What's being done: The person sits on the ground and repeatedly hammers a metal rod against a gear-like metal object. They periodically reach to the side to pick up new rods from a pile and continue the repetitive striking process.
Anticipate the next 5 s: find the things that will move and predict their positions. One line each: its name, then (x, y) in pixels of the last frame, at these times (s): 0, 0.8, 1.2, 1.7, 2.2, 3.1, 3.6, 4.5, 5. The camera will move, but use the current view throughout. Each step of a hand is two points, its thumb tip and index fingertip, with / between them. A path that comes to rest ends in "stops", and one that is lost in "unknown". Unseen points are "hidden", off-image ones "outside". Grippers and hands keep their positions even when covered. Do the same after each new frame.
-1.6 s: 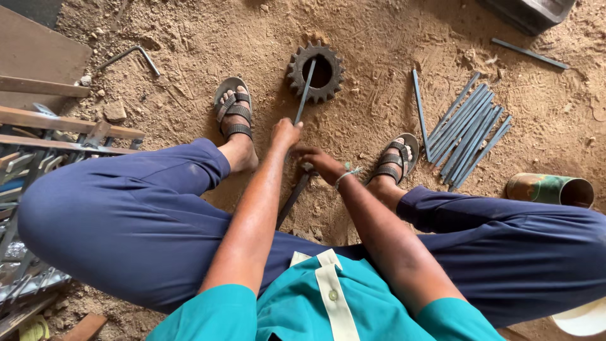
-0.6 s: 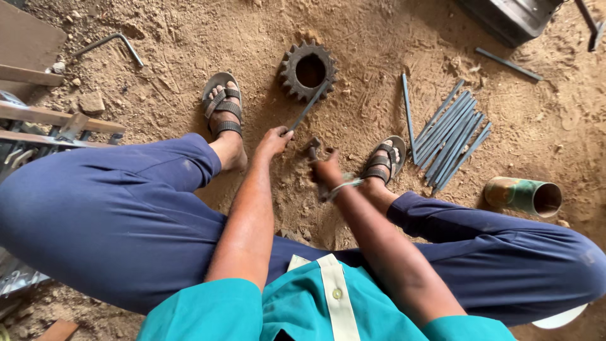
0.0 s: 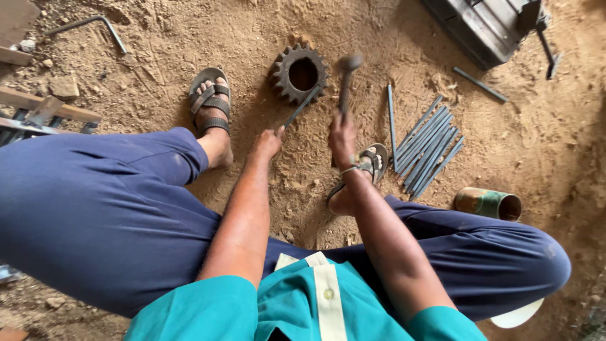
square metal rod: (295, 114) (296, 116) (292, 117) (294, 111) (283, 101) (285, 106) (283, 107) (285, 107) (291, 105)
hammer: (345, 97) (357, 94) (329, 107) (349, 109) (329, 117) (343, 101) (340, 101) (329, 105) (335, 105)
left hand: (282, 125)/(276, 134) (284, 126)/(274, 136) (280, 125)/(272, 137) (279, 124)/(271, 133) (268, 108)/(268, 117) (275, 117)/(272, 116) (272, 121)/(272, 117) (278, 116)/(272, 120) (276, 119)/(274, 118)
right hand: (333, 113)/(330, 115) (350, 112)/(344, 120) (336, 118)/(336, 126) (353, 124)/(355, 127) (335, 130)/(336, 129) (343, 117)/(341, 121) (341, 116)/(337, 120) (335, 119)/(334, 122) (343, 119)/(337, 125)

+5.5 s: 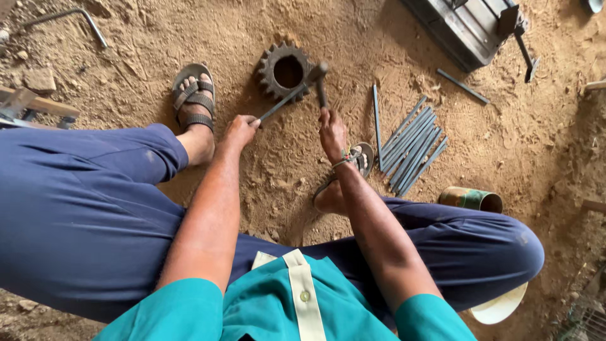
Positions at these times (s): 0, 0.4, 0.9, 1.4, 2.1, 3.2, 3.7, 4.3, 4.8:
square metal rod: (276, 107) (277, 108) (277, 107) (275, 109) (268, 105) (273, 107) (273, 104) (275, 104) (275, 88)
hammer: (322, 97) (320, 96) (331, 96) (316, 108) (339, 105) (318, 101) (327, 92) (319, 103) (331, 102)
left hand: (258, 121)/(255, 120) (259, 123)/(255, 121) (261, 121)/(258, 121) (258, 123)/(255, 122) (254, 116)/(251, 114) (252, 116)/(257, 122) (259, 116)/(257, 112) (261, 116)/(257, 116) (264, 110)/(260, 107)
right hand: (325, 108)/(322, 115) (322, 110)/(318, 114) (325, 114)/(319, 121) (322, 119)/(320, 122) (339, 116)/(330, 128) (330, 103)/(322, 114) (328, 107)/(321, 117) (322, 118)/(321, 125) (331, 114)/(325, 123)

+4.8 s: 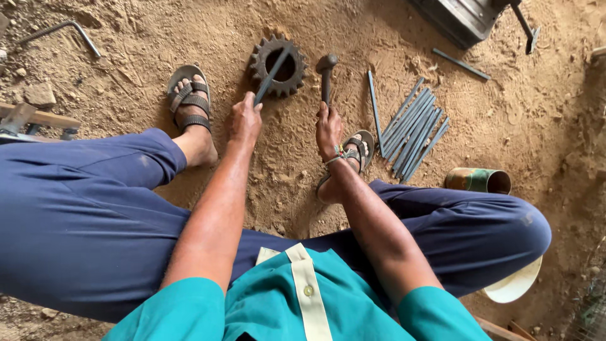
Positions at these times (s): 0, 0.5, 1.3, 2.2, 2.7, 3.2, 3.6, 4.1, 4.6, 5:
square metal rod: (267, 81) (281, 122) (297, 111) (272, 108) (269, 110) (268, 110) (268, 109) (266, 106) (274, 105) (275, 109)
hammer: (326, 92) (341, 98) (347, 101) (327, 88) (308, 103) (304, 97) (306, 90) (306, 81) (319, 94) (325, 81)
left hand: (258, 105)/(254, 103) (267, 145)/(264, 129) (279, 136)/(280, 116) (256, 123)/(254, 143) (257, 119)/(251, 132) (256, 120)/(249, 131) (256, 119)/(251, 131) (254, 118)/(249, 131) (266, 121)/(260, 127) (263, 120)/(257, 135)
right hand: (326, 104)/(321, 114) (339, 106)/(332, 115) (343, 106)/(334, 118) (328, 103)/(319, 112) (310, 112)/(308, 122) (310, 104)/(309, 110) (309, 102)/(306, 111) (306, 105)/(310, 106) (320, 105)/(314, 119) (325, 101)/(319, 105)

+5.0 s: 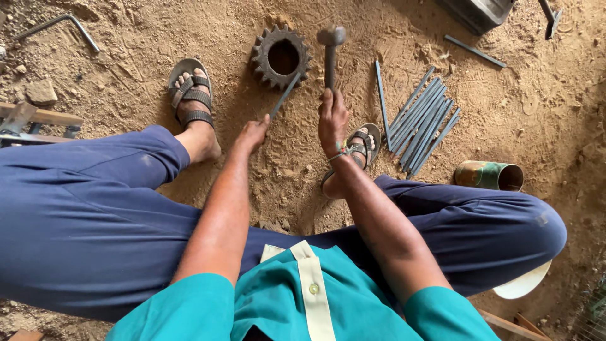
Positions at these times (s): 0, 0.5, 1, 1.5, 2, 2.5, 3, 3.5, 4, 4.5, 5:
square metal rod: (280, 102) (280, 104) (276, 102) (305, 44) (291, 59) (291, 72) (308, 74) (281, 96) (278, 101) (274, 108) (273, 110)
hammer: (329, 72) (316, 90) (318, 98) (363, 86) (369, 71) (350, 89) (360, 102) (341, 103) (331, 86) (329, 80) (333, 77)
left hand: (269, 114)/(264, 129) (268, 115)/(261, 127) (267, 111)/(262, 120) (312, 58)/(316, 59) (300, 65)/(301, 64) (294, 82)/(296, 73) (303, 100)/(305, 87) (272, 110)/(272, 114) (275, 113)/(269, 109) (270, 113)/(267, 113) (269, 114)/(268, 114)
right hand: (330, 93)/(324, 97) (321, 104)/(317, 112) (324, 98)/(319, 117) (369, 82)/(354, 95) (371, 72)/(358, 90) (356, 99)/(345, 117) (358, 103)/(349, 119) (341, 109)/(334, 125) (332, 100)/(325, 114) (328, 99)/(324, 108) (331, 96)/(328, 104)

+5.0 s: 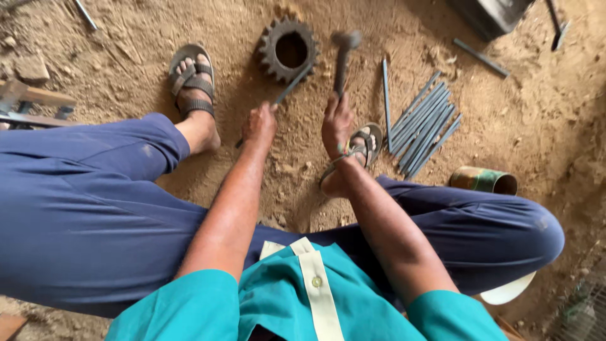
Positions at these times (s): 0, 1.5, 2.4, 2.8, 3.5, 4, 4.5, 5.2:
square metal rod: (276, 104) (274, 104) (270, 99) (269, 100) (270, 103) (267, 100) (271, 100) (288, 74)
hammer: (340, 75) (339, 74) (349, 85) (343, 66) (327, 88) (341, 67) (350, 59) (344, 74)
left hand: (271, 108)/(271, 108) (266, 110)/(268, 98) (267, 104)/(263, 99) (264, 105)/(261, 95) (263, 109)/(261, 99) (260, 107)/(261, 99) (264, 107)/(263, 103) (278, 92)/(281, 98)
right hand: (337, 93)/(333, 101) (334, 94)/(330, 102) (345, 94)/(336, 105) (339, 85)/(329, 94) (329, 99)/(323, 112) (336, 86)/(327, 96) (347, 79)/(336, 89) (342, 88)/(331, 101)

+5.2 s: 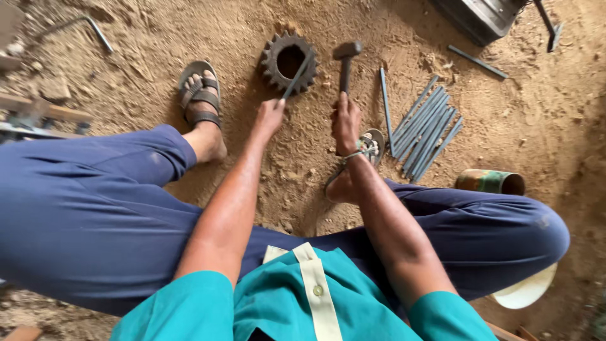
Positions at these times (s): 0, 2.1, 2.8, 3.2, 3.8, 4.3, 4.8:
square metal rod: (292, 85) hidden hidden outside hidden hidden hidden
hammer: (345, 82) (340, 113) (331, 114) (331, 113) (333, 119) (328, 121) (314, 141)
right hand: (343, 96)/(333, 109) (339, 111)/(332, 126) (330, 110)/(323, 125) (329, 111)/(323, 126) (331, 115)/(324, 129) (326, 118)/(320, 133) (314, 135)/(309, 150)

